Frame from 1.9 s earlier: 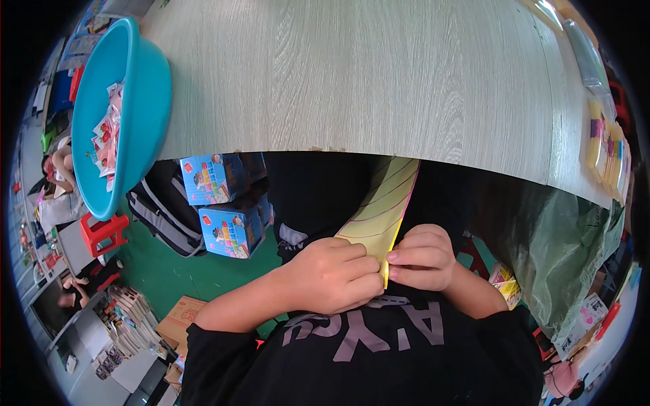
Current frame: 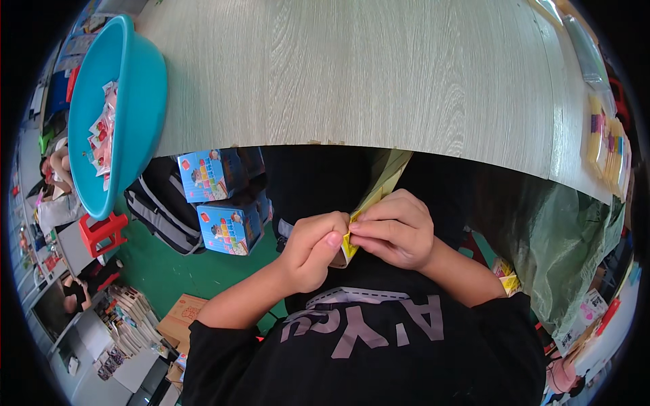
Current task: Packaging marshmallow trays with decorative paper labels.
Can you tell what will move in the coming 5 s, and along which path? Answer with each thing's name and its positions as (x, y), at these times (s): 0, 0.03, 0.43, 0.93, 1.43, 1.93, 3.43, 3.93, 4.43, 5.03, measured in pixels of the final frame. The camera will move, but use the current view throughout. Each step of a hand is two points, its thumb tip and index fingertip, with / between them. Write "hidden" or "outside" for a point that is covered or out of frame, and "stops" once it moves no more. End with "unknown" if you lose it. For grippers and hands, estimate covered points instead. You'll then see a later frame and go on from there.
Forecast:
pale yellow backing sheet: (380, 188) (380, 188) (372, 189) (381, 164) (383, 169) (382, 169) (381, 164) (375, 163) (367, 179) (352, 183)
yellow paper label: hidden hidden hidden (337, 218) (338, 213) (341, 214) (340, 214) (344, 207) (347, 222) (332, 234)
left hand: (340, 234)/(338, 246) (339, 234)/(337, 246) (334, 233)/(332, 246) (350, 222)/(355, 190) (346, 217)/(357, 193) (348, 218)/(358, 193) (346, 219)/(351, 192) (349, 216)/(349, 179) (344, 231)/(350, 186) (305, 210)/(321, 184)
right hand: (352, 241)/(353, 228) (351, 241)/(352, 228) (349, 238)/(353, 217) (350, 215)/(354, 201) (353, 211)/(353, 202) (353, 211)/(356, 205) (354, 205)/(358, 197) (359, 206)/(360, 197) (361, 224)/(365, 220) (344, 239)/(356, 233)

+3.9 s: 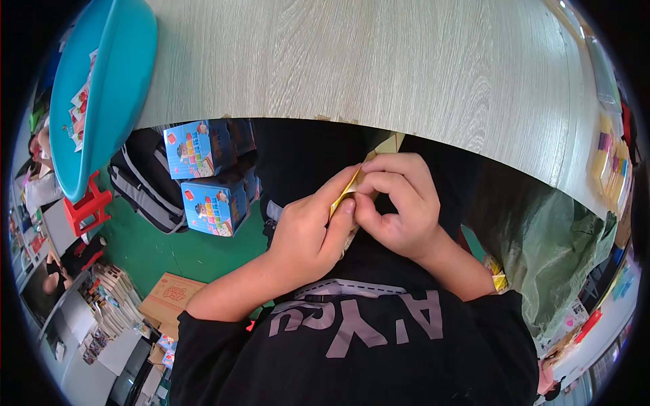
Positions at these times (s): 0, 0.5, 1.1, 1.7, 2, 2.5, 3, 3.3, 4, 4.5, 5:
pale yellow backing sheet: (384, 148) (374, 165) (356, 167) (292, 143) (262, 112) (264, 148) (326, 105) (275, 170) (299, 166) (308, 162) (309, 164)
yellow paper label: (345, 193) (349, 211) (332, 223) (391, 237) (428, 249) (399, 233) (463, 163) (486, 135) (520, 84) stops
left hand: (350, 204)/(354, 163) (344, 221)/(355, 171) (302, 194)/(322, 166) (233, 129)/(242, 118) (216, 120)/(225, 109) (241, 118)/(232, 86) (270, 108)/(254, 79) (281, 122)/(266, 90) (260, 141)/(255, 136) (282, 122)/(263, 109) (283, 125)/(262, 120)
right hand: (361, 193)/(365, 185) (362, 213)/(369, 210) (343, 229)/(358, 223) (413, 239)/(431, 243) (448, 237)/(462, 236) (431, 224)/(441, 218) (417, 229)/(429, 218) (439, 232)/(452, 225) (559, 99)/(567, 98) (557, 99)/(569, 94) (568, 111)/(571, 100)

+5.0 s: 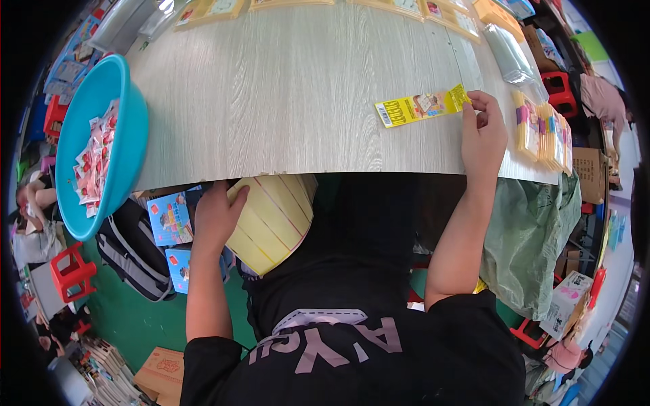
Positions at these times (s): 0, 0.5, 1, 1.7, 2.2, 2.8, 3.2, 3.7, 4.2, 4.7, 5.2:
pale yellow backing sheet: (270, 219) (270, 214) (343, 231) (311, 226) (339, 214) (444, 198) hidden hidden hidden hidden hidden
yellow paper label: (422, 106) (409, 98) (430, 105) (430, 105) (430, 105) (430, 105) (430, 105) (430, 105) (430, 105) (428, 106) (427, 111)
left hand: (245, 189)/(228, 187) (240, 194)/(238, 180) (303, 237)/(300, 231) (290, 195)/(286, 173) (329, 183)/(329, 155) (342, 159)/(351, 153) (369, 149)/(369, 146) (372, 174)/(372, 171) (377, 161)/(382, 145) (369, 139)/(380, 108) (373, 129)/(373, 127)
right hand: (468, 106)/(470, 96) (447, 105)/(456, 91) (344, 257)/(372, 206) (334, 229)/(332, 198) (361, 225)/(358, 201) (454, 211)/(458, 208) (445, 147)/(446, 150) (412, 119)/(410, 116) (419, 180)/(417, 176) (469, 234)/(461, 227) (468, 103)/(475, 105)

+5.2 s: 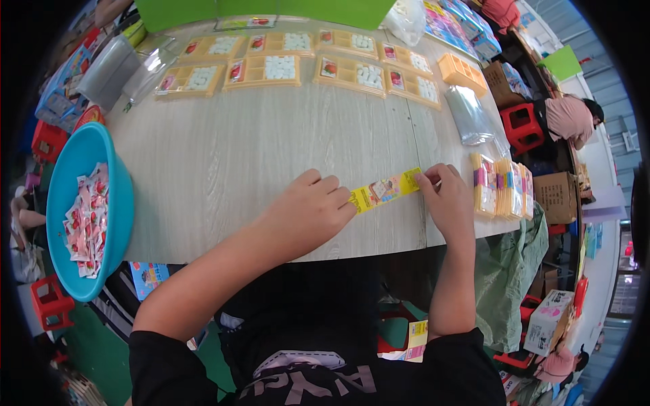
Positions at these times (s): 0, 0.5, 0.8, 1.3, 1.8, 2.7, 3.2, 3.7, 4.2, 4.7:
yellow paper label: (384, 190) (382, 193) (381, 194) (384, 194) (386, 192) (386, 199) (391, 190) (380, 129) (379, 129) (377, 122)
orange marshmallow tray: (413, 87) (413, 87) (413, 87) (413, 87) (413, 87) (413, 87) (413, 87) (413, 87) (408, 86) (395, 153)
left hand: (333, 216)/(332, 215) (352, 210)/(345, 200) (353, 196)/(347, 192) (351, 192)/(350, 190) (349, 192)/(348, 190) (353, 204)/(348, 196) (355, 198)/(355, 192) (345, 153)/(351, 142) (346, 150)/(351, 143) (341, 150)/(346, 138)
right hand: (424, 176)/(432, 175) (416, 178)/(422, 182) (418, 175)/(423, 179) (421, 172)/(425, 179) (432, 173)/(433, 179) (429, 191)/(436, 195) (443, 190)/(451, 193) (452, 121)/(462, 106) (412, 110)/(422, 92) (398, 185)/(403, 159)

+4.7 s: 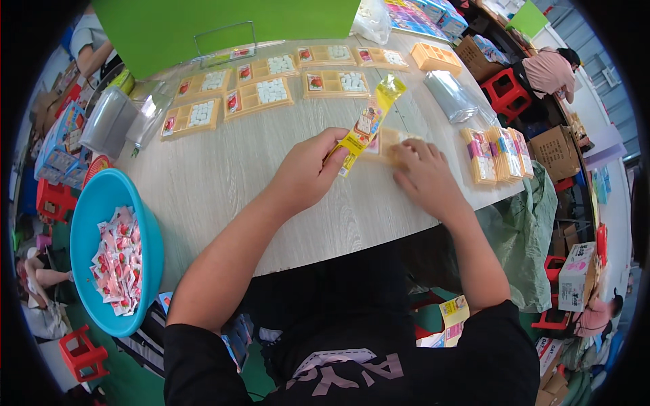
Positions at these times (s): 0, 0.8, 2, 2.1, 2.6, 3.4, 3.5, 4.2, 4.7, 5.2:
yellow paper label: (370, 122) (277, 238) (284, 219) (285, 218) (287, 219) (288, 228) (291, 233) (306, 269) (319, 291) (326, 311)
orange marshmallow tray: (392, 146) (293, 220) (293, 220) (293, 220) (293, 220) (293, 220) (293, 220) (311, 267) (326, 292) (336, 308)
left hand: (344, 152)/(346, 142) (262, 279)/(260, 258) (282, 276)/(282, 257) (281, 276)/(282, 256) (285, 276)/(286, 256) (293, 290)/(295, 270) (292, 294)/(300, 284) (287, 276)/(283, 267) (313, 292)/(303, 274) (320, 318)/(311, 294)
right hand: (402, 174)/(400, 150) (317, 204)/(301, 161) (284, 180)/(267, 164) (284, 180)/(267, 164) (284, 182)/(268, 165) (290, 216)/(266, 173) (293, 224)/(266, 185) (306, 263)/(284, 218) (318, 262)/(300, 235) (325, 278)/(317, 270)

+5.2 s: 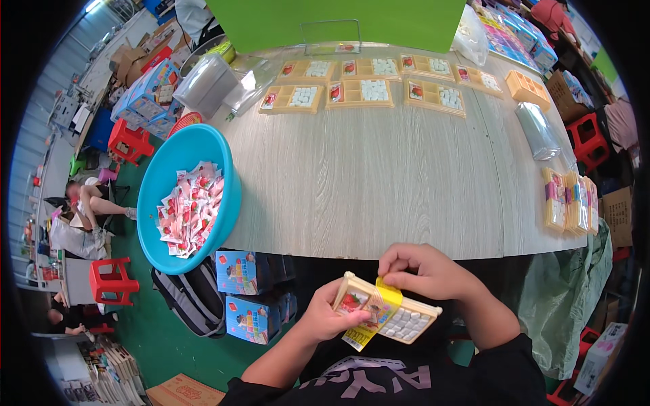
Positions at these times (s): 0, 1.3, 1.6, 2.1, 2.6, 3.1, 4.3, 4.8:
yellow paper label: (376, 310) (385, 315) (388, 322) (387, 323) (376, 324) (350, 293) (366, 289) (371, 295)
orange marshmallow tray: (387, 309) (387, 319) (386, 323) (383, 323) (383, 321) (362, 288) (383, 291) (388, 303)
left hand: (368, 314)/(367, 291) (367, 330)/(356, 311) (368, 331)/(357, 315) (369, 327)/(365, 306) (366, 321)/(354, 279) (343, 290)/(304, 249) (359, 283)/(342, 258) (366, 288)/(357, 264)
right hand: (386, 278)/(381, 269) (383, 295)/(392, 298) (374, 312)/(387, 317) (373, 318)/(378, 323) (375, 316)/(370, 315) (375, 332)/(358, 310) (374, 308)/(374, 273) (385, 299)/(385, 286)

